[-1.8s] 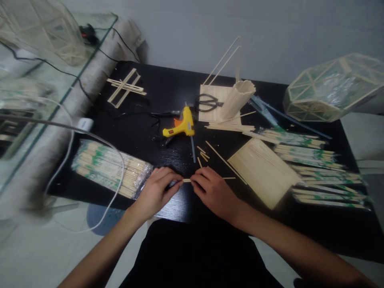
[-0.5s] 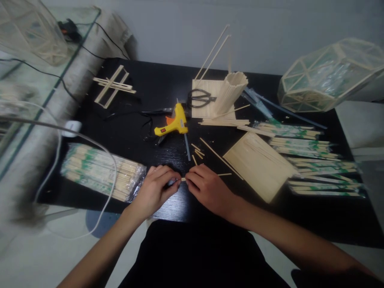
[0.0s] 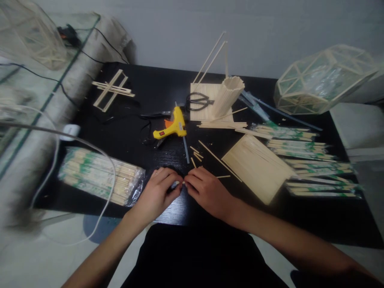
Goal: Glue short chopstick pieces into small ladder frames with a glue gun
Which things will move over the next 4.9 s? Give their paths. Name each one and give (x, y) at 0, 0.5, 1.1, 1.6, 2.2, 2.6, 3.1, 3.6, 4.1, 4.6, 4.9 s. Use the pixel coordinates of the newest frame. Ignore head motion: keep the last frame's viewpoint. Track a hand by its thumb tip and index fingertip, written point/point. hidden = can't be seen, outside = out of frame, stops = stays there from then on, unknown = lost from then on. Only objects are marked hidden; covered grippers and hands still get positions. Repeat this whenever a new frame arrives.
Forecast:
yellow hot glue gun: (175, 126) (175, 126) (175, 126) (175, 126) (175, 126) (175, 126) (177, 123) (176, 124) (172, 124) (177, 133) (177, 133)
long chopstick with short piece attached: (201, 180) (202, 180) (201, 180) (202, 179) (201, 180) (200, 179) (202, 180) (199, 183) (222, 155) (218, 158) (217, 159)
left hand: (179, 183)/(181, 184) (180, 184)/(182, 186) (178, 184)/(181, 186) (178, 183)/(182, 185) (176, 183)/(182, 185) (177, 183)/(180, 188) (165, 132)/(166, 121) (166, 135)/(169, 123) (177, 129)/(178, 138) (182, 136)/(181, 148) (183, 137)/(180, 149)
right hand: (186, 182)/(185, 189) (186, 182)/(186, 189) (186, 183)/(185, 189) (186, 183)/(185, 190) (185, 183)/(185, 189) (185, 184)/(185, 189) (185, 184)/(185, 186) (201, 182)/(193, 183) (221, 148)/(219, 144) (218, 152)/(217, 147) (218, 152)/(216, 148)

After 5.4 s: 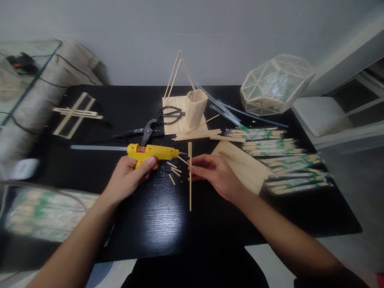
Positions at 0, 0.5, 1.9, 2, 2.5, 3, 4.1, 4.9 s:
yellow hot glue gun: (149, 154) (150, 154) (147, 150) (146, 149) (138, 143) (127, 119) (135, 136) (135, 136)
long chopstick with short piece attached: (190, 176) (190, 177) (191, 180) (191, 180) (191, 183) (193, 182) (201, 170) (201, 168)
plain long chopstick: hidden hidden hidden hidden hidden hidden (192, 138) (190, 149)
left hand: (155, 159)/(152, 173) (155, 160)/(152, 173) (152, 155)/(148, 172) (152, 155)/(148, 172) (146, 147)/(151, 155) (131, 129)/(130, 122) (177, 136)/(177, 139) (179, 149)/(175, 150)
right hand: (188, 170)/(188, 164) (189, 170)/(189, 164) (188, 173)/(188, 167) (188, 173)/(187, 167) (186, 176)/(185, 170) (190, 172)/(189, 166) (200, 159)/(199, 153) (202, 157)/(201, 153)

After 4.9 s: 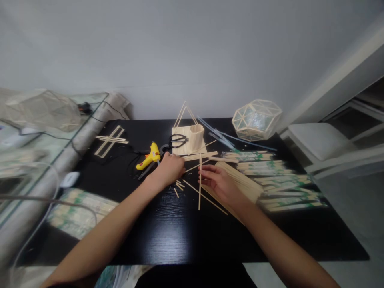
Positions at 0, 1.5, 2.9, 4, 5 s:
long chopstick with short piece attached: (200, 182) (196, 191) (192, 191) stops
plain long chopstick: (193, 168) (193, 198) (187, 194) stops
left hand: (184, 167)/(181, 168) (192, 203)/(188, 209) (190, 189)/(188, 171) stops
right hand: (200, 172)/(201, 170) (195, 181)/(194, 178) (191, 187)/(192, 165) stops

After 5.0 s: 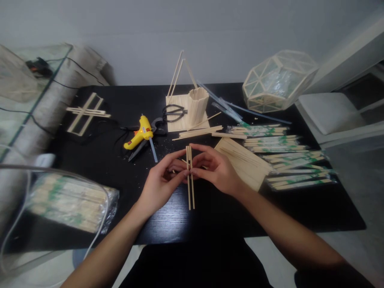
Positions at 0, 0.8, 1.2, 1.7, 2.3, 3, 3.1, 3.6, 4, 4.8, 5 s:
long chopstick with short piece attached: (192, 177) (188, 212) (186, 214) (185, 218) stops
plain long chopstick: (188, 178) (185, 213) (183, 217) (182, 220) stops
left hand: (190, 171)/(188, 152) (179, 199)/(177, 183) (167, 201)/(165, 188) (163, 207)/(170, 198) (166, 207)/(174, 195) (170, 206)/(172, 197) stops
right hand: (190, 173)/(189, 146) (180, 197)/(175, 181) (179, 197)/(171, 187) (178, 195)/(170, 197) stops

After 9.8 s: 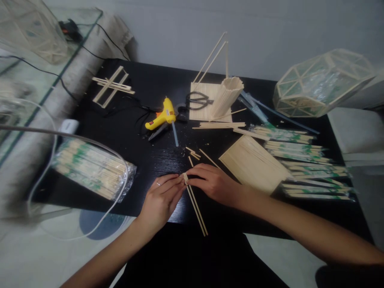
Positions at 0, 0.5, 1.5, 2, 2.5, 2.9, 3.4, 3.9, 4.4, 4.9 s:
long chopstick with short piece attached: (197, 203) (197, 203) (202, 185) (202, 184) (201, 184) (197, 187) (196, 185) (200, 185) (202, 185) (209, 176)
plain long chopstick: (194, 205) (195, 205) (202, 188) (202, 187) (200, 187) (198, 190) (199, 187) (203, 185) (205, 185) (212, 174)
left hand: (184, 188)/(189, 183) (183, 185)/(186, 185) (175, 188)/(177, 185) (178, 187)/(180, 186) (175, 188)/(177, 186) (173, 197)/(170, 196) (189, 210)/(191, 212) (178, 162)/(180, 157) (160, 138)/(160, 131) (185, 162)/(189, 157)
right hand: (193, 181)/(187, 184) (192, 180)/(186, 183) (187, 186)/(181, 186) (185, 186)/(181, 187) (185, 189)/(182, 187) (202, 194)/(199, 196) (203, 188)/(195, 187) (204, 181)/(201, 181) (205, 176)/(198, 171) (216, 176)/(206, 171)

